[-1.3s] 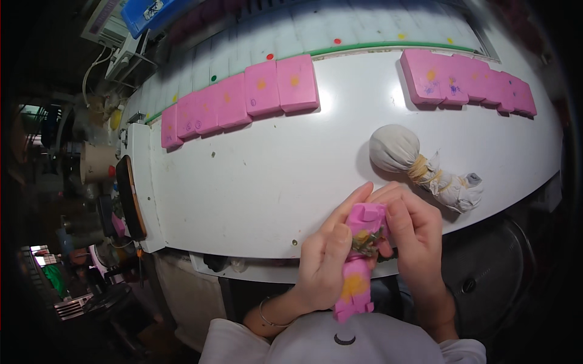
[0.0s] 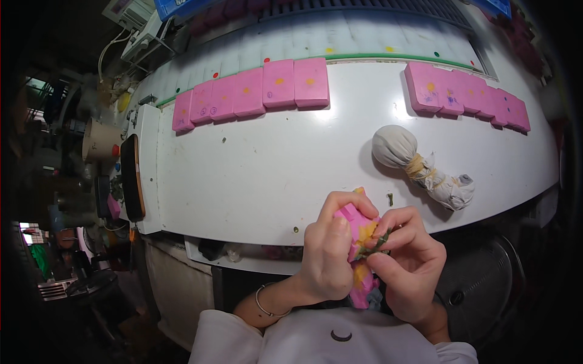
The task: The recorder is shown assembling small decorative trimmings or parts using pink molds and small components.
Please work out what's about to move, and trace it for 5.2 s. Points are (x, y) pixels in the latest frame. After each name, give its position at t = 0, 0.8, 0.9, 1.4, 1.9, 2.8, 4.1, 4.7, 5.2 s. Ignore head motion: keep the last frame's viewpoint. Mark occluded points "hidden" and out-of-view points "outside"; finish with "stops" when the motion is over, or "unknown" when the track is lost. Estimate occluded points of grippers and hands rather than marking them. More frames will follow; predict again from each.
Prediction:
pink silicone mold: (359, 248) (363, 245) (362, 243) (364, 239) (364, 240) (360, 238) (363, 231) (366, 237) (369, 238)
small green molded part: (375, 244) (375, 254) (375, 252) (382, 245) (384, 245) (379, 239) (377, 242) (385, 248) (389, 246)

